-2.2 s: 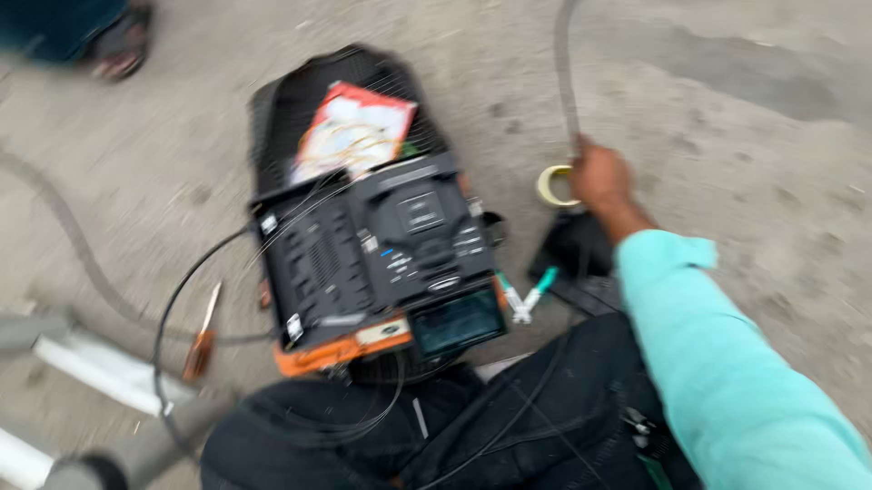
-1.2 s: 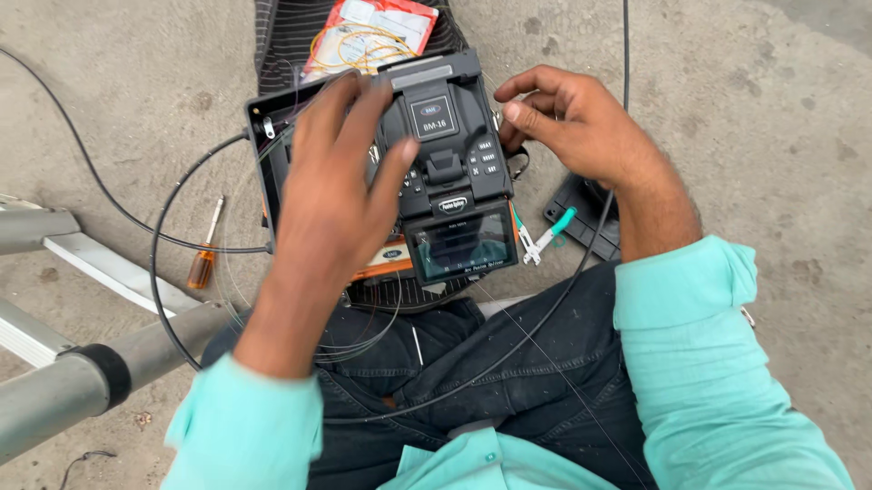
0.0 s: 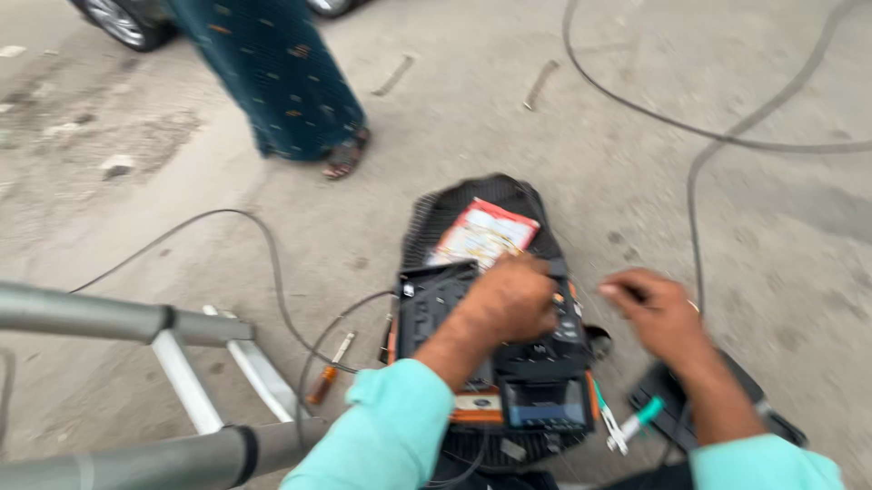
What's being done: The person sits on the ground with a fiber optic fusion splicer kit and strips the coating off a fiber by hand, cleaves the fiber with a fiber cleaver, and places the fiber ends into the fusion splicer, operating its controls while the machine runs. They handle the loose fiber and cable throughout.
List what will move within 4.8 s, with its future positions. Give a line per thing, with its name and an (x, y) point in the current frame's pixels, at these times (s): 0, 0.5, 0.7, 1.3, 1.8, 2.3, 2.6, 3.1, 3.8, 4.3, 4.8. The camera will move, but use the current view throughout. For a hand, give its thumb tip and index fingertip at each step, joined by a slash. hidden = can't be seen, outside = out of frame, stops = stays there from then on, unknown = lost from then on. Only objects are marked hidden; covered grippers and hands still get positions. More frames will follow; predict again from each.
thin optical fiber strand: outside (697, 437) (694, 483) outside outside outside outside outside outside outside outside
left hand: (551, 313)/(544, 302) (696, 476)/(676, 420) outside outside outside outside outside outside outside outside outside
right hand: (594, 276)/(593, 273) (755, 431)/(736, 419) outside outside outside outside outside outside outside outside outside

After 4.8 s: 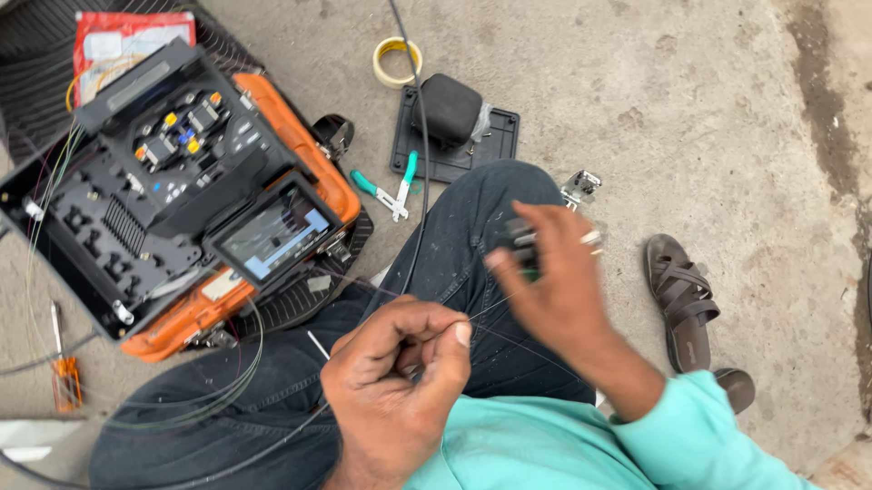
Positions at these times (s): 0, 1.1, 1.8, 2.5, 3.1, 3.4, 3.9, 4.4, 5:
dark green-handled fiber stripper: (531, 250) (497, 238) stops
silver fiber cleaver: (580, 189) (634, 198) (524, 312) (530, 314) (536, 315) (537, 316) (544, 311) (544, 309) (532, 304)
thin optical fiber strand: (482, 312) (490, 303) (492, 345) (501, 339) (503, 347) (499, 349) (502, 347) (474, 360) (481, 340)
left hand: (460, 331)/(453, 325) (474, 319)/(465, 298) (482, 364)/(479, 344) (499, 359)/(495, 337) (496, 362)/(493, 348) (490, 370)/(486, 352) (502, 361)/(498, 352) (504, 349)/(477, 320) (493, 336)/(500, 286)
right hand: (491, 253)/(520, 207) (608, 241)/(639, 163) (523, 369)/(522, 250) (531, 367)/(533, 252) (534, 374)/(533, 259) (532, 374)/(533, 262) (553, 341)/(530, 247) (544, 337)/(530, 253) (540, 374)/(527, 246)

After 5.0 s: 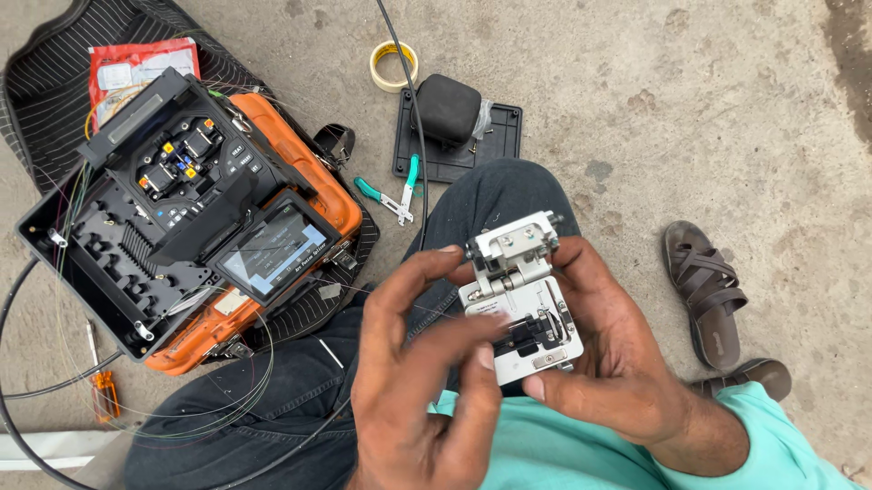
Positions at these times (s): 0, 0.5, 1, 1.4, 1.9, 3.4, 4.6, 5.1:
silver fiber cleaver: (520, 313) (530, 302) (537, 309) (556, 326) (575, 284) (607, 187) stops
thin optical fiber strand: (477, 348) hidden hidden hidden (531, 325) (383, 180) (275, 117) (264, 125)
left hand: (482, 347)/(485, 297) (557, 450)/(524, 316) (567, 362)/(542, 309) (563, 336)/(532, 242) (533, 351)/(520, 310) (405, 201)/(410, 182) (234, 170)/(207, 148) (194, 135)/(189, 124)
right hand: (537, 381)/(520, 250) (550, 375)/(523, 245) (573, 404)/(549, 221) (526, 370)/(538, 235) (598, 336)/(568, 223) (417, 207)/(392, 163) (289, 109)/(283, 106) (282, 131)/(272, 121)

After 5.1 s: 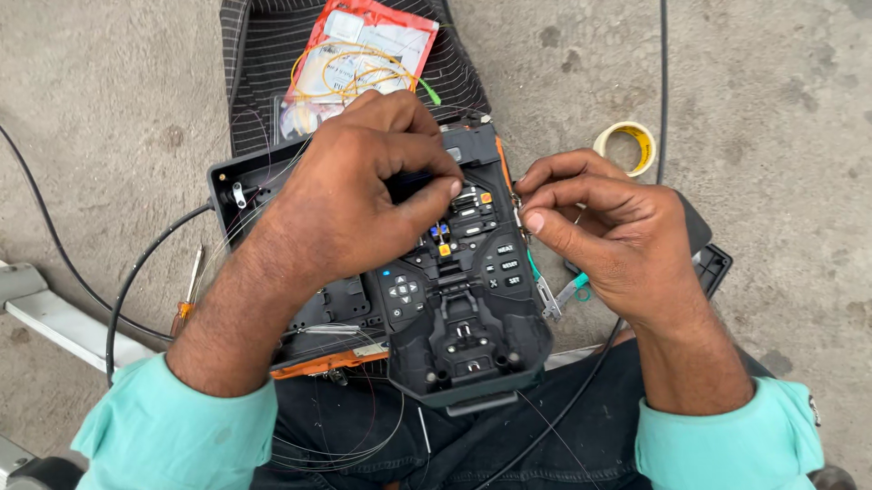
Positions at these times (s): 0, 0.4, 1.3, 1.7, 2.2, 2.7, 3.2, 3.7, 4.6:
black fusion splicer wind cover: (470, 354) (470, 354) (470, 354) (470, 354) (470, 354) (490, 340) (438, 231) (439, 220) (439, 220)
thin optical fiber strand: (515, 207) (517, 209) (516, 209) (515, 211) (514, 210) (515, 207) (515, 206) (519, 160) (545, 128)
left hand: (447, 193)/(447, 178) (448, 194)/(447, 182) (450, 203)/(447, 189) (455, 230)/(456, 210) (459, 240)/(459, 210) (474, 431)/(493, 372) (416, 206)/(410, 175) (342, 487)/(333, 448) outside
right hand: (531, 223)/(527, 208) (525, 214)/(523, 202) (525, 212)/(522, 202) (525, 213)/(523, 201) (527, 215)/(521, 202) (528, 214)/(524, 201) (528, 212)/(523, 199) (536, 182)/(537, 161) (553, 158)/(554, 148)

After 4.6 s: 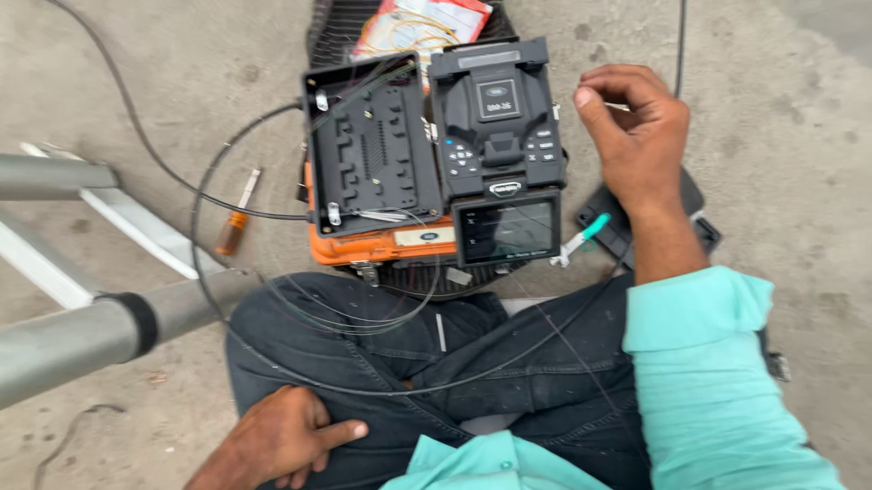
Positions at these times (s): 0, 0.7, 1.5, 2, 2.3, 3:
thin optical fiber strand: (572, 90) (563, 97) (582, 379) stops
right hand: (581, 93)/(582, 87) (573, 101)/(576, 92) (676, 122)/(681, 100) (555, 234)/(544, 206) (549, 248)/(536, 208) (542, 254)/(537, 205)

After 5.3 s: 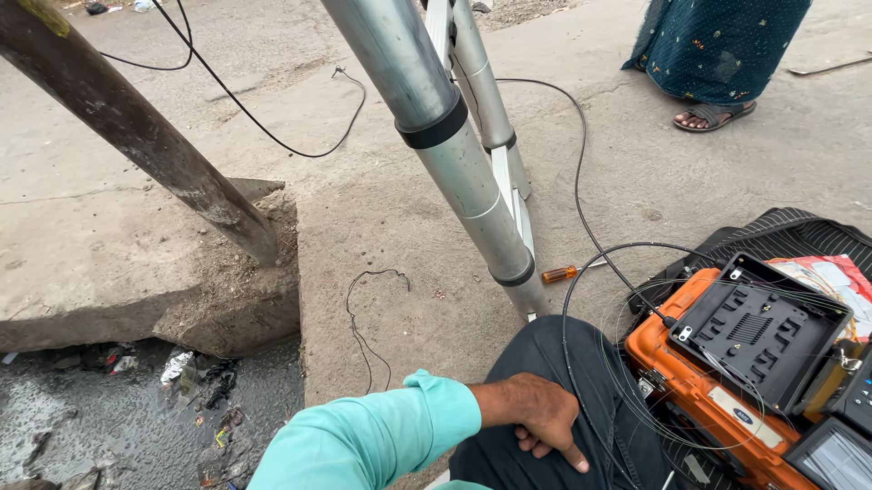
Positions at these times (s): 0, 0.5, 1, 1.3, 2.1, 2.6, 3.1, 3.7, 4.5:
clear splice protection sleeve: (653, 479) (653, 479) (653, 479) (653, 479) (653, 479) (638, 478) (671, 475) (761, 339) hidden
left hand: (582, 474)/(530, 454) (578, 474)/(522, 458) (545, 467)/(496, 447) (544, 465)/(493, 445) (538, 463)/(489, 445) outside/(535, 476) outside/(640, 472) (689, 359)/(732, 351) (800, 426)/(808, 421)

